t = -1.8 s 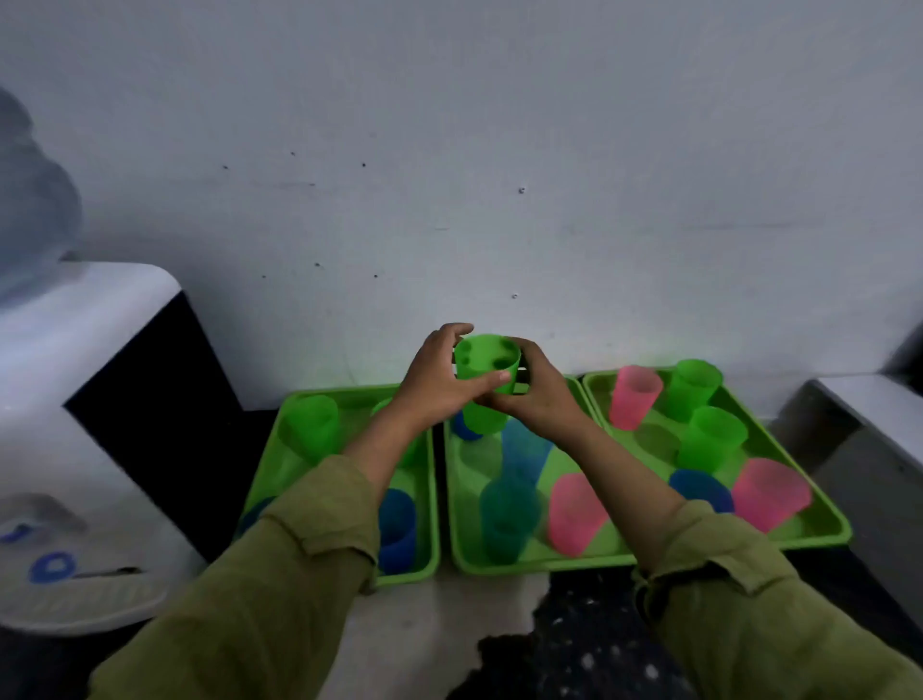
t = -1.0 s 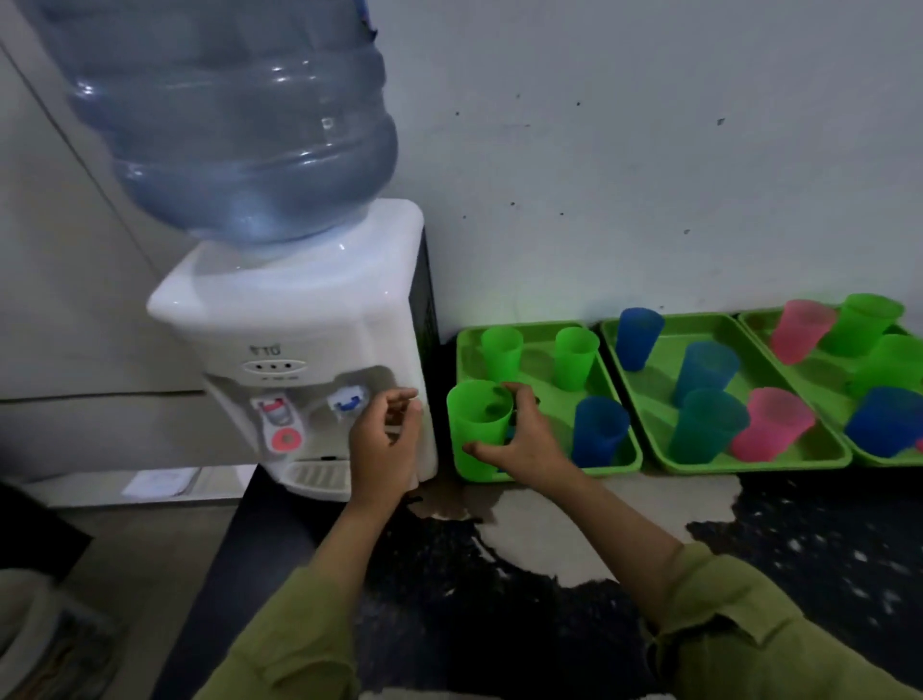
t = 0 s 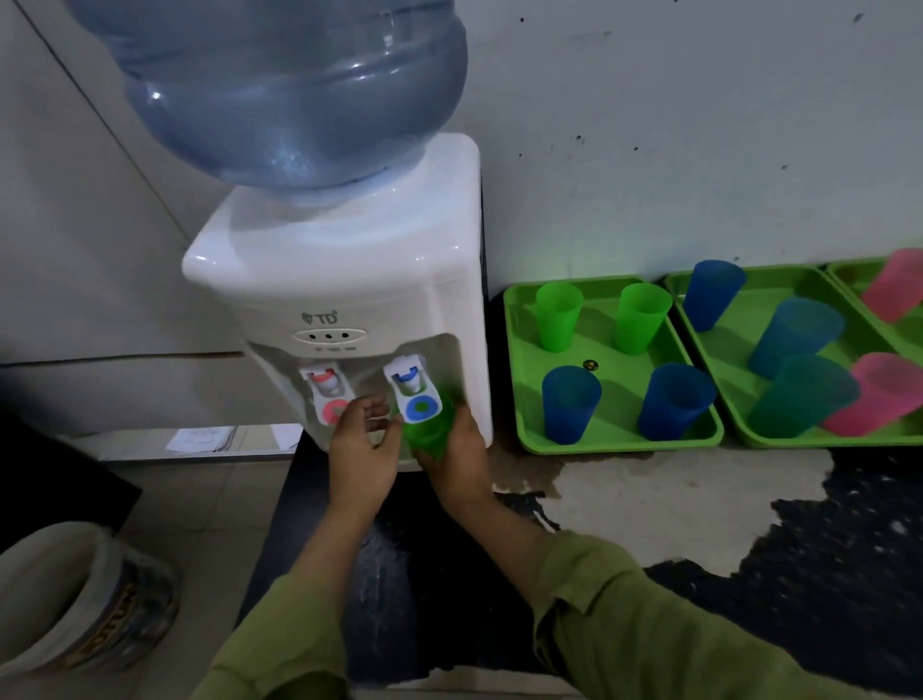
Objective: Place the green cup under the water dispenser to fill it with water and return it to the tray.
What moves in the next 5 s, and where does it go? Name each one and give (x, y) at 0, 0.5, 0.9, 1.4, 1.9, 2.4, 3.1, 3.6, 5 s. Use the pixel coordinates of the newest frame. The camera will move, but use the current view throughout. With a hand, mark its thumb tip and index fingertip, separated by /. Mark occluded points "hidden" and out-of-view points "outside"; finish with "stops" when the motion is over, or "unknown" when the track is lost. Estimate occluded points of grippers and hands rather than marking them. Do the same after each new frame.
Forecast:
left hand: (394, 419)/(385, 400) (420, 456)/(391, 412) (444, 444)/(406, 406) (439, 451)/(409, 412) (447, 445)/(403, 399) (443, 443)/(404, 400) (443, 444)/(404, 399) (444, 445)/(403, 400) (436, 449)/(408, 409)
right hand: (412, 445)/(443, 411) (455, 427)/(459, 410) (434, 406)/(441, 414) (428, 417)/(440, 431) (456, 365)/(473, 389) (453, 357)/(480, 326) (456, 357)/(482, 324) (457, 358)/(482, 324) (426, 406)/(455, 424)

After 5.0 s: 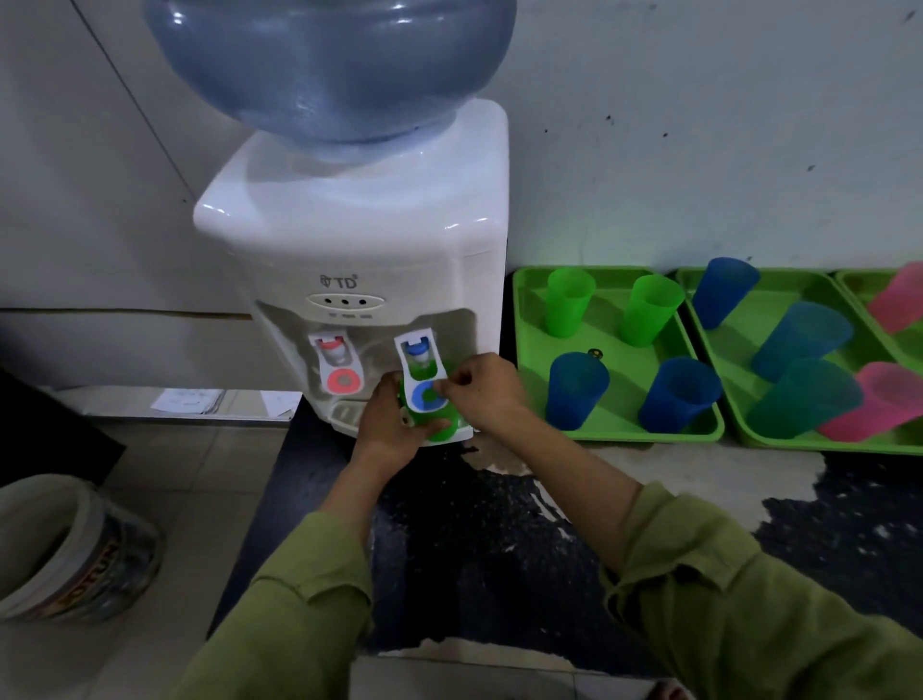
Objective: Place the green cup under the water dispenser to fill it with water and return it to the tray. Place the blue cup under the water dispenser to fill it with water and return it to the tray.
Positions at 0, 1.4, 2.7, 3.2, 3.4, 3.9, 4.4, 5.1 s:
green plastic cup: (436, 413) (495, 431) (868, 256) (828, 295) (827, 295) (838, 298) stops
dark blue plastic cup: (723, 292) (723, 292) (723, 292) (723, 292) (723, 292) (723, 292) (727, 289) (764, 252)
left hand: (440, 425)/(414, 383) (509, 467)/(483, 413) (756, 344)/(728, 311) (740, 348)/(705, 322) (738, 349)/(705, 322) (749, 301)/(725, 275) (754, 290)/(715, 266) (806, 257)/(753, 209)
right hand: (435, 381)/(466, 402) (506, 490)/(513, 408) (849, 278)/(881, 253) (813, 316)/(840, 292) (813, 317)/(840, 294) (830, 312)/(865, 292) (851, 289)/(894, 256) (778, 281)/(796, 223)

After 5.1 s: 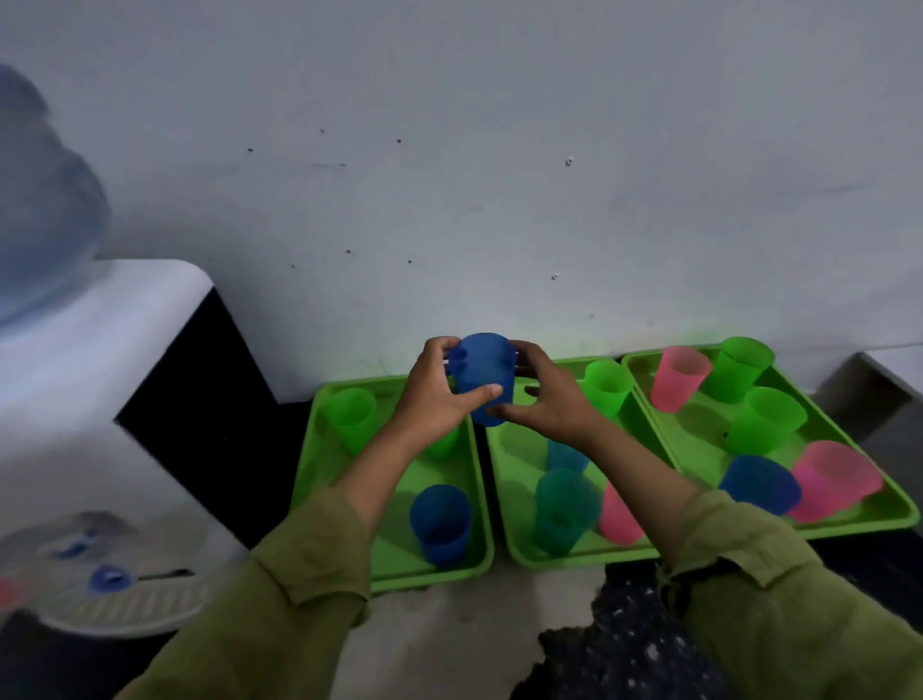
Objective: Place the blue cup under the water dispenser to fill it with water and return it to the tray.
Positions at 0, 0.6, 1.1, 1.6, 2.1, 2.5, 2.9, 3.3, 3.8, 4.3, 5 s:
dark blue plastic cup: (483, 377) (308, 503) (98, 674) (63, 601) (57, 600) (33, 607) (44, 606) (51, 598) (60, 590) stops
red and white tap lever: (6, 592) (6, 592) (6, 592) (6, 592) (6, 592) (6, 592) (5, 575) outside (30, 538) stops
left hand: (499, 387)/(458, 340) (222, 536)/(207, 477) outside outside outside (16, 656)/outside (31, 633)/(14, 582) (40, 637)/(14, 574) (46, 629)/(18, 564) stops
right hand: (490, 408)/(504, 347) (263, 548)/(315, 483) outside/(108, 638) outside/(72, 579) (10, 641)/(69, 578) (9, 602)/(44, 589) outside outside (70, 570)/(97, 627) (129, 527)/(175, 515) (136, 526)/(182, 507)

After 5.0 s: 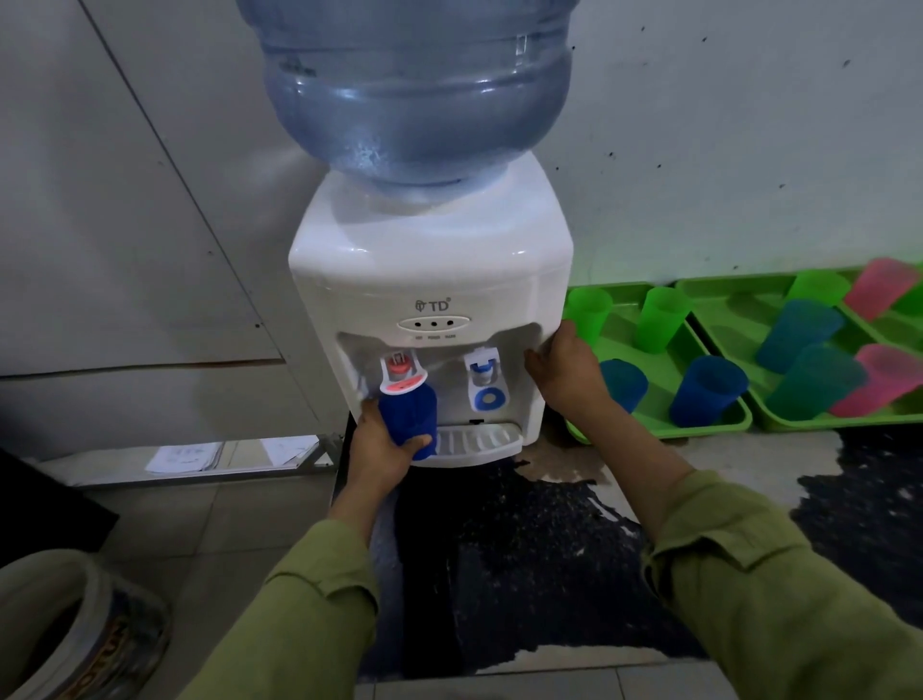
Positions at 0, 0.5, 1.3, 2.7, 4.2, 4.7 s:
dark blue plastic cup: (410, 420) (410, 420) (410, 421) (417, 447) (782, 263) (745, 288)
left hand: (427, 438)/(388, 396) (427, 438)/(390, 401) (430, 443)/(393, 398) (439, 470)/(397, 436) (817, 270)/(764, 235) (767, 301)/(730, 271)
right hand: (528, 351)/(553, 342) (528, 352)/(553, 348) (410, 373)/(425, 398) (496, 452)/(502, 445) (842, 269)/(844, 262) (827, 296)/(823, 294)

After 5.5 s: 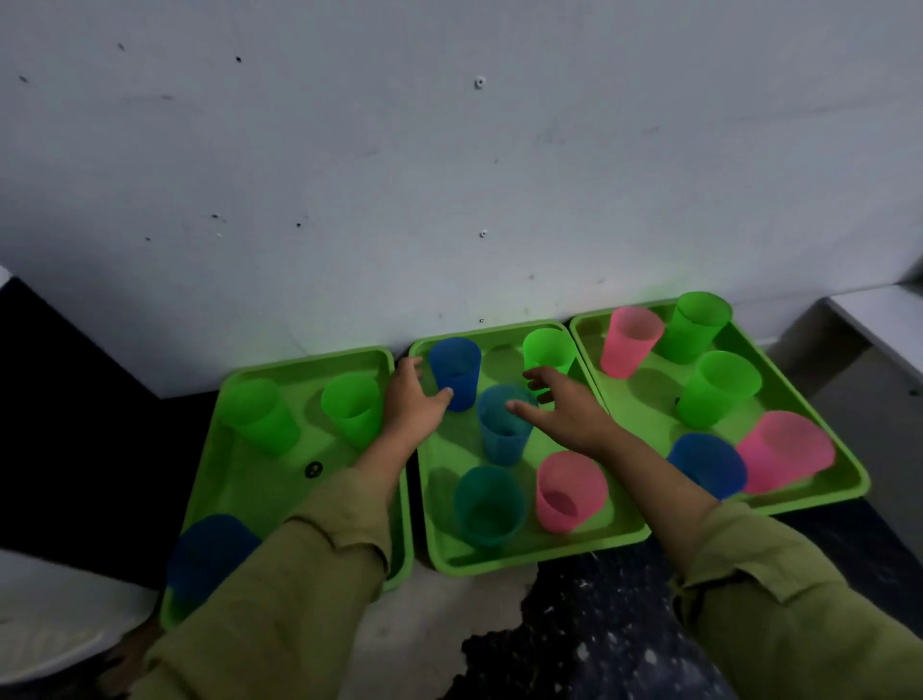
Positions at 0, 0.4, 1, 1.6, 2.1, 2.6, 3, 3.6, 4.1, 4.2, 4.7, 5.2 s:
light blue translucent cup: (505, 423) (506, 421) (402, 394) outside outside outside outside outside outside outside outside outside
left hand: (451, 389)/(420, 359) (447, 420)/(423, 384) (388, 447)/(346, 360) outside outside outside outside outside outside outside outside outside
right hand: (506, 407)/(524, 374) (497, 436)/(523, 383) (378, 400)/(419, 332) outside outside outside outside outside outside outside outside outside

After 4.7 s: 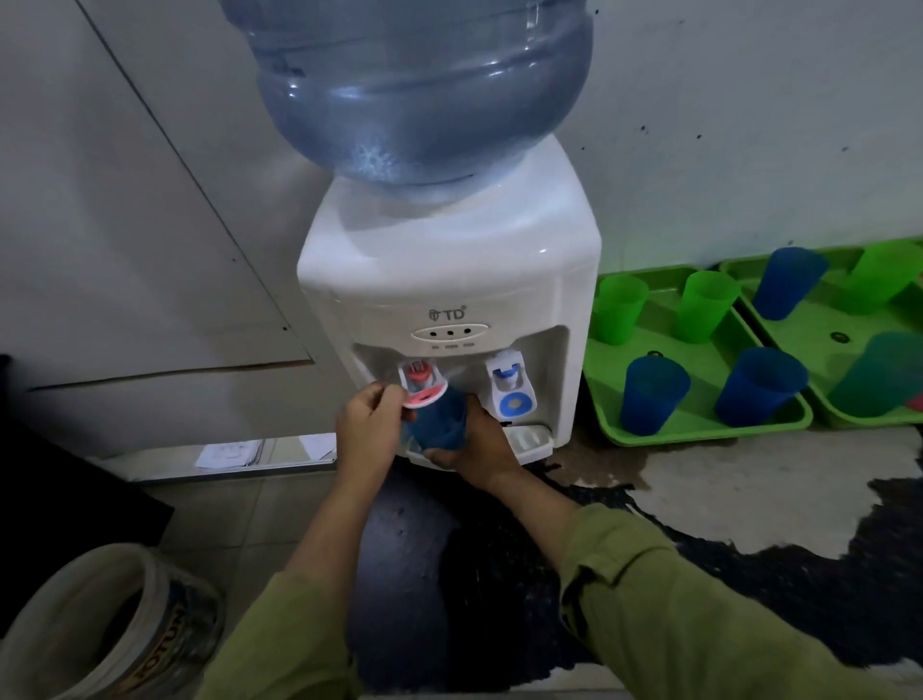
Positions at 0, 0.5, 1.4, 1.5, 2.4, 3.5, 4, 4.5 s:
light blue translucent cup: (436, 420) (433, 421) (435, 423) (435, 423) (435, 421) (440, 428) (442, 429) (453, 435)
left hand: (397, 392)/(411, 409) (388, 375)/(333, 350) (372, 371)/(343, 354) (374, 371)/(344, 354) (371, 372)/(344, 355) (413, 395)/(408, 414) (412, 407)/(412, 420) (404, 424)/(409, 432)
right hand: (424, 453)/(449, 401) (425, 451)/(450, 400) (422, 452)/(449, 403) (421, 452)/(450, 402) (425, 452)/(453, 401) (426, 454)/(452, 403) (427, 457)/(448, 407) (437, 457)/(459, 423)

